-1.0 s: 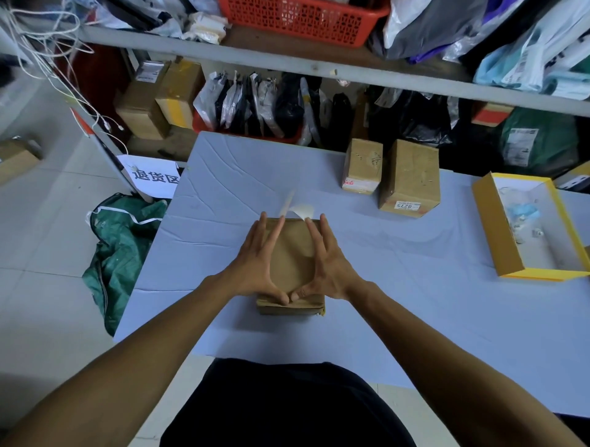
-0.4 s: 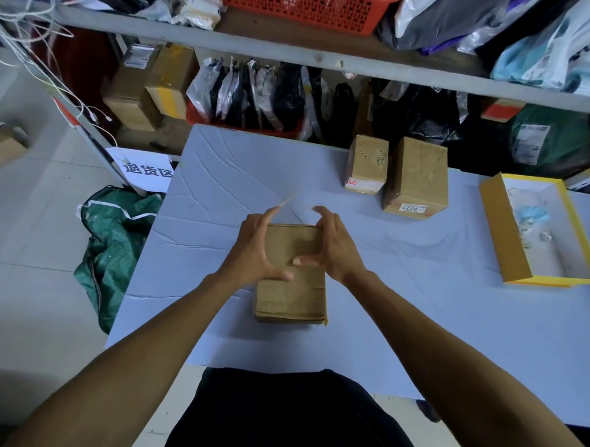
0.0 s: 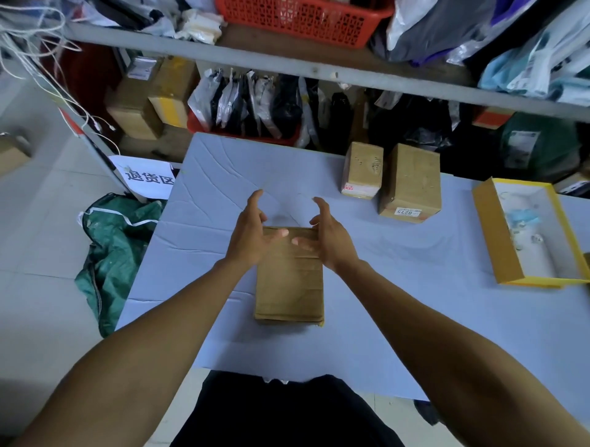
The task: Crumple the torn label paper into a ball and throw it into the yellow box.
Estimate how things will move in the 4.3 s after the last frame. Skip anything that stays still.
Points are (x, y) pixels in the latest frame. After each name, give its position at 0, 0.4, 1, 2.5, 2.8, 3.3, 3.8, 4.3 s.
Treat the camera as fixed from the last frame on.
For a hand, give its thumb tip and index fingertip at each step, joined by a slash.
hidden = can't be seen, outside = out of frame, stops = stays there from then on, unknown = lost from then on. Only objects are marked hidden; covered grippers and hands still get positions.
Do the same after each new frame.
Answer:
torn white label paper: (301, 222) (302, 221) (286, 324) (326, 380) (320, 389) (340, 394) (340, 378) (336, 361)
left hand: (286, 230)/(262, 191) (253, 211)/(254, 210) (267, 303)/(266, 306) (315, 371)/(322, 355) (313, 364)/(306, 357) (342, 374)/(335, 362) (336, 366)/(329, 358) (342, 359)/(340, 345)
right hand: (293, 239)/(314, 200) (316, 207)/(312, 211) (312, 298)/(301, 311) (348, 371)/(344, 381) (341, 384)/(341, 386) (341, 377)/(348, 376) (336, 378)/(336, 369) (344, 355)/(349, 359)

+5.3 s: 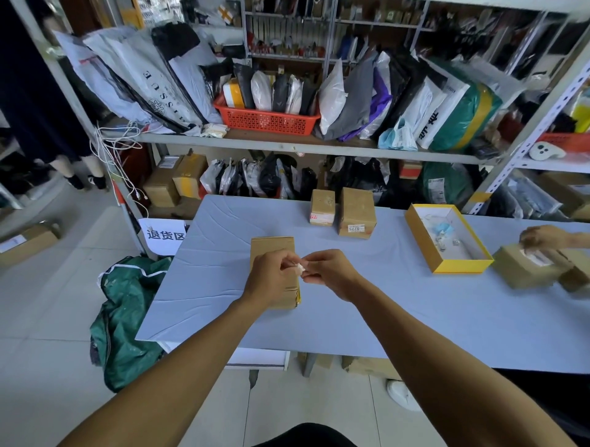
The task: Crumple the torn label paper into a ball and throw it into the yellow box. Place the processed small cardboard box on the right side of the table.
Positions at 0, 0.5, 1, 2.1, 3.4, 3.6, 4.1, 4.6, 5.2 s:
brown cardboard box: (275, 272) (275, 272) (275, 272) (275, 272) (275, 272) (275, 272) (276, 258) (282, 197) (283, 192)
left hand: (298, 267)/(300, 262) (300, 263)/(306, 264) (313, 251)/(321, 256) (420, 228)/(422, 224) (314, 246)/(308, 234) (273, 286)/(260, 250) (266, 286)/(270, 252) (271, 212)/(277, 194) (272, 212)/(278, 192)
right hand: (304, 265)/(299, 269) (307, 270)/(303, 260) (324, 253)/(322, 254) (453, 233)/(450, 233) (336, 242)/(331, 229) (292, 272)/(295, 255) (283, 282)/(285, 258) (289, 212)/(291, 199) (298, 216)/(294, 197)

